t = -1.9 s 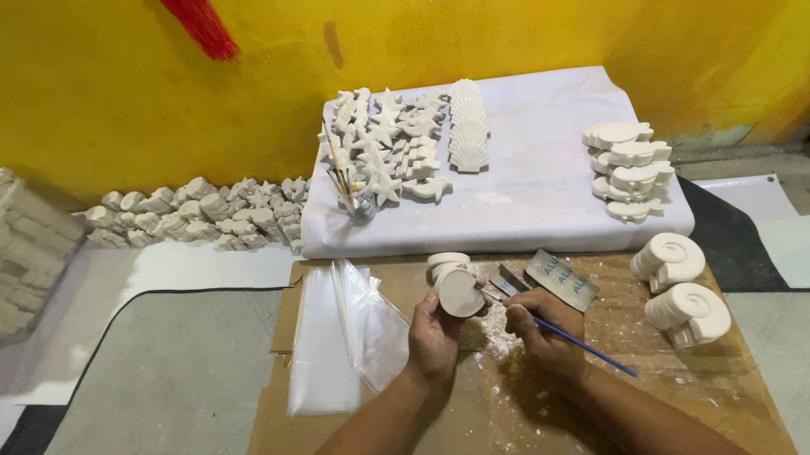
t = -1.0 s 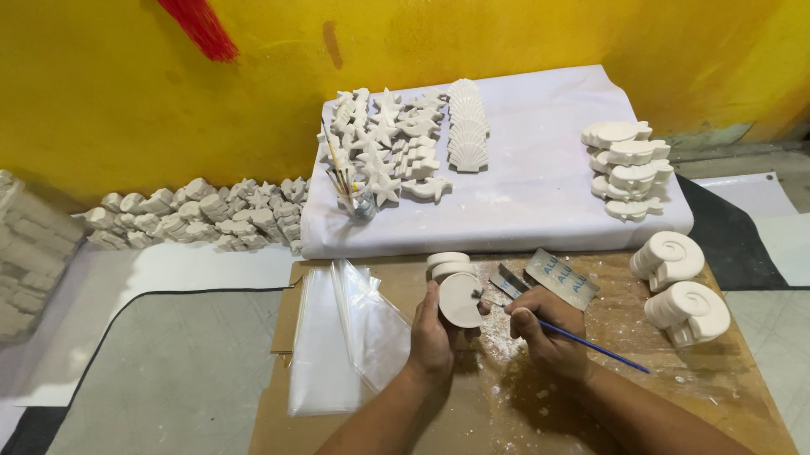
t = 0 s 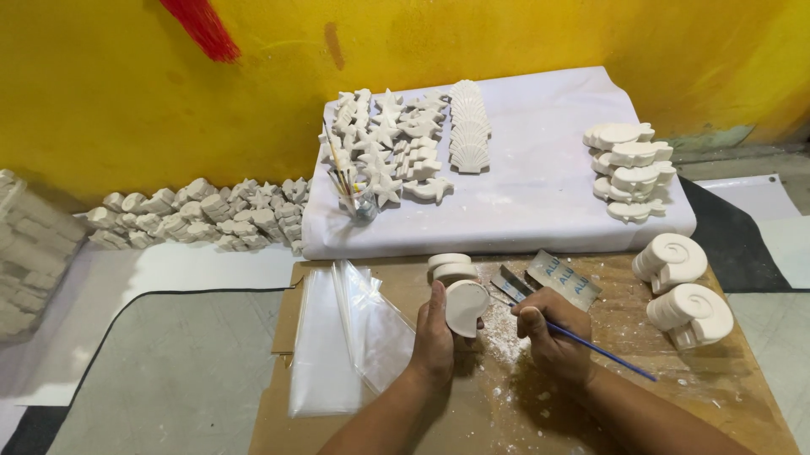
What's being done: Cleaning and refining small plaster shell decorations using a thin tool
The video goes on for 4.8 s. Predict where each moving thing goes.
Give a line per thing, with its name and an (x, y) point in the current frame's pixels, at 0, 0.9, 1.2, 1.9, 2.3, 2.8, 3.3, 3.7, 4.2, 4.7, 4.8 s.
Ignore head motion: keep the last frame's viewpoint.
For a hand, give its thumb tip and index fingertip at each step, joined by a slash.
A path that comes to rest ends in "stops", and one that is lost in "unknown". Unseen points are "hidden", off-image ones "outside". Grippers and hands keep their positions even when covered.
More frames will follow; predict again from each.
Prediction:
white spiral plaster shell: (466, 307) (468, 310) (470, 311) (472, 312) (473, 313) (473, 313) (476, 314) (480, 314) (483, 311) stops
thin blue-handled paintbrush: (568, 334) (578, 338) (575, 342) (576, 341) (571, 342) (580, 341) (559, 347) (564, 346) (571, 341) (560, 352) (571, 340)
left hand: (436, 282)/(479, 297) (440, 283)/(476, 302) (443, 284)/(476, 303) (448, 285)/(479, 306) (448, 284)/(479, 310) (447, 287)/(470, 313) (455, 287)/(478, 318) (462, 292)/(486, 316) (466, 296)/(491, 286) (460, 292)/(491, 286) (459, 293)/(485, 286)
right hand: (527, 313)/(515, 320) (533, 314)/(521, 333) (527, 319)/(520, 334) (524, 315)/(519, 324) (523, 316)/(516, 322) (530, 316)/(521, 328) (515, 328)/(502, 324) (521, 322)/(512, 325) (530, 314)/(518, 315) (515, 328)/(505, 332) (525, 314)/(516, 316)

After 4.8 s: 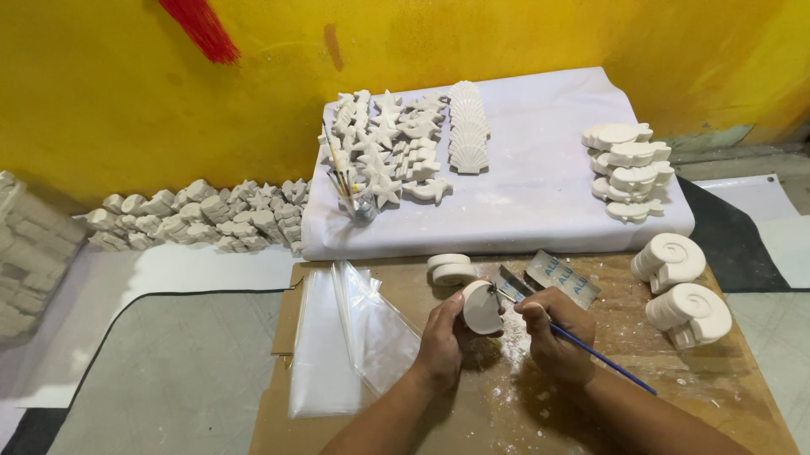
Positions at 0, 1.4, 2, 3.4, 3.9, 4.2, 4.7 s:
white spiral plaster shell: (482, 307) (487, 305) (488, 305) (474, 296) (473, 292) stops
thin blue-handled paintbrush: (571, 340) (559, 353) (564, 341) (561, 320) (553, 338) (570, 322) (570, 330)
left hand: (459, 293)/(485, 287) (464, 295)/(487, 281) (462, 295)/(489, 291) (448, 289)/(473, 277) (450, 286)/(478, 279) (446, 286)/(472, 278) (444, 288)/(467, 275)
right hand: (525, 314)/(515, 316) (512, 331)/(503, 333) (527, 326)/(507, 319) (522, 306)/(504, 290) (507, 323)/(494, 313) (523, 306)/(512, 304) (523, 316)/(510, 314)

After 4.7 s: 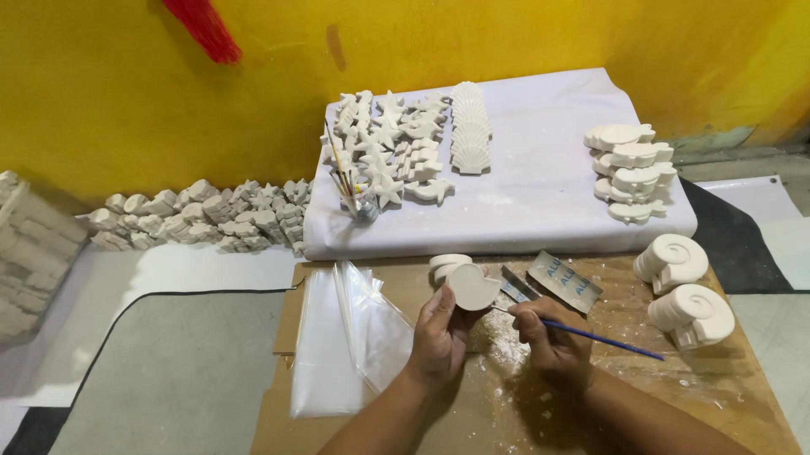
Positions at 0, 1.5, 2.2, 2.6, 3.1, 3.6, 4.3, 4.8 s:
white spiral plaster shell: (472, 288) (473, 290) (482, 294) (489, 300) stops
thin blue-handled paintbrush: (572, 330) (580, 326) (565, 334) (560, 336) (568, 339) (577, 336) (588, 328) (587, 316)
left hand: (446, 287)/(468, 275) (447, 286)/(472, 275) (457, 295)/(479, 280) (468, 296)/(491, 291) (474, 301)/(488, 281) (478, 303)/(485, 275) (485, 308)/(486, 275) (477, 304)/(480, 272)
right hand: (524, 316)/(512, 314) (533, 306)/(519, 309) (524, 308)/(515, 297) (522, 311)/(513, 298) (524, 316)/(514, 303) (535, 312)/(519, 301) (542, 305)/(526, 297) (546, 292)/(527, 292)

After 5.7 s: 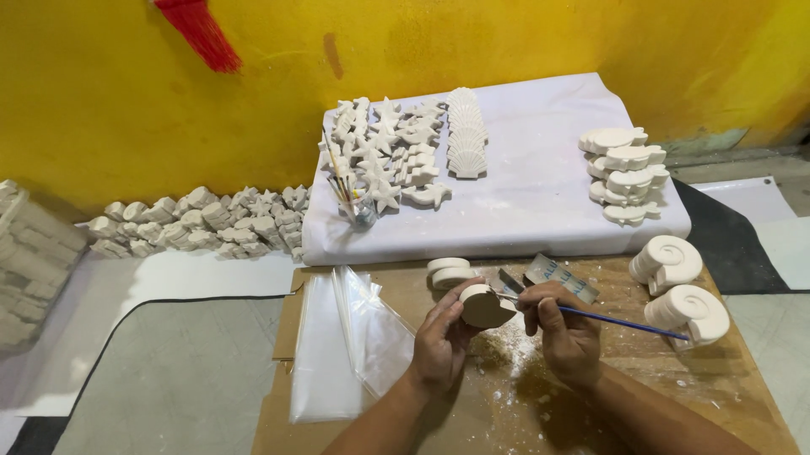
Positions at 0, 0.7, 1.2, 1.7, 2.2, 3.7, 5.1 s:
white spiral plaster shell: (486, 307) (477, 313) (477, 319) (475, 321) (475, 321) (483, 333) (484, 328)
thin blue-handled paintbrush: (587, 315) (578, 305) (579, 325) (580, 325) (576, 331) (576, 304) (577, 294)
left hand: (458, 304)/(479, 281) (448, 293)/(479, 289) (468, 301)/(485, 299) (466, 301)/(474, 301) (467, 299)/(473, 303) (502, 357)/(497, 297) (496, 340)/(497, 288)
right hand: (547, 299)/(524, 301) (534, 304)/(516, 313) (532, 315)/(511, 316) (532, 318)/(513, 321) (530, 324)/(510, 326) (534, 308)/(516, 317) (531, 292)/(515, 297)

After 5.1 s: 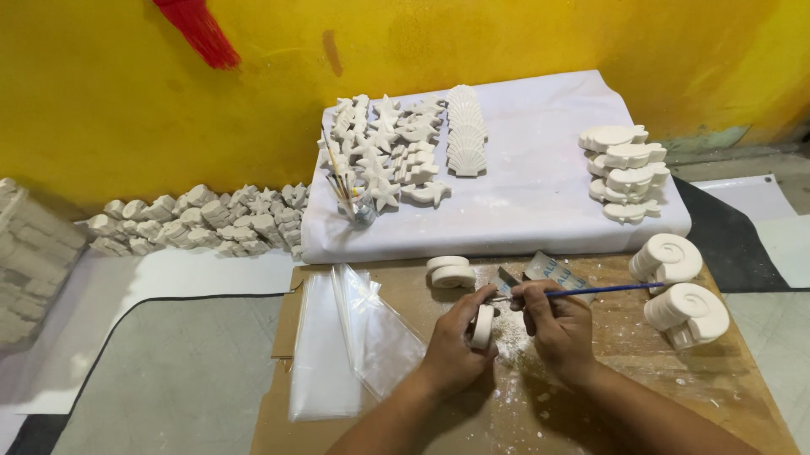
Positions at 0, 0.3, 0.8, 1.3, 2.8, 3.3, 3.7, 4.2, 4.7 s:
white spiral plaster shell: (482, 326) (479, 319) (481, 314) (479, 313) (477, 313) (476, 311) (479, 307) stops
thin blue-handled paintbrush: (575, 292) (556, 342) (562, 342) (561, 350) (567, 352) (570, 338) (555, 348) (552, 354) (565, 339)
left hand: (493, 338)/(495, 286) (504, 333)/(489, 278) (486, 332)/(493, 285) (496, 323)/(489, 288) (490, 317)/(474, 305) (487, 316)/(479, 295) (479, 319)/(475, 297) (479, 319)/(471, 302) (480, 315)/(472, 293)
right hand: (529, 290)/(513, 295) (509, 340)/(495, 344) (511, 331)/(498, 327) (508, 331)/(493, 328) (513, 327)/(501, 324) (516, 315)/(505, 309) (507, 329)/(495, 325) (505, 332)/(493, 329) (517, 319)/(505, 316)

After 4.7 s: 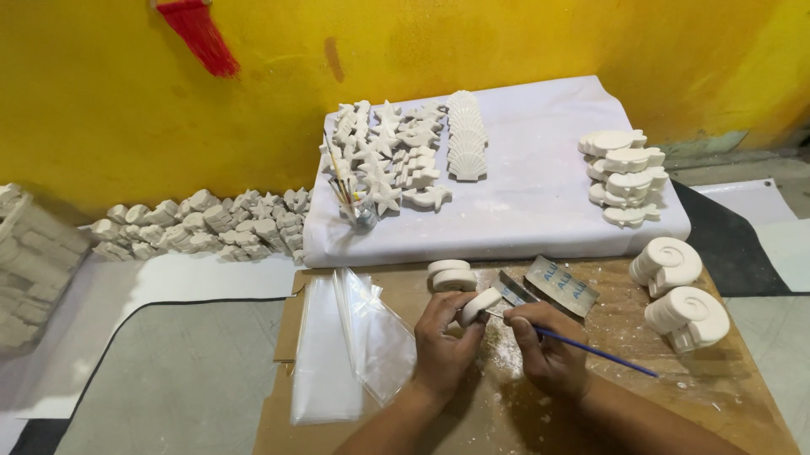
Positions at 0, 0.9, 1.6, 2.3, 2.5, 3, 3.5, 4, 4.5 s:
thin blue-handled paintbrush: (568, 341) (554, 353) (578, 320) (582, 324) (587, 319) (591, 323) (589, 324) (586, 321) (572, 338)
left hand: (483, 318)/(476, 295) (476, 322)/(478, 291) (478, 316)/(471, 301) (487, 313)/(481, 290) (479, 309)/(480, 280) (470, 305)/(482, 282) (468, 301)/(486, 285) (469, 301)/(482, 281) (471, 302)/(480, 279)
right hand: (520, 321)/(508, 318) (509, 330)/(498, 325) (531, 299)/(518, 296) (537, 304)/(521, 302) (541, 307)/(521, 314) (545, 305)/(525, 305) (540, 308)/(523, 313) (536, 308)/(521, 316) (523, 313)/(511, 312)

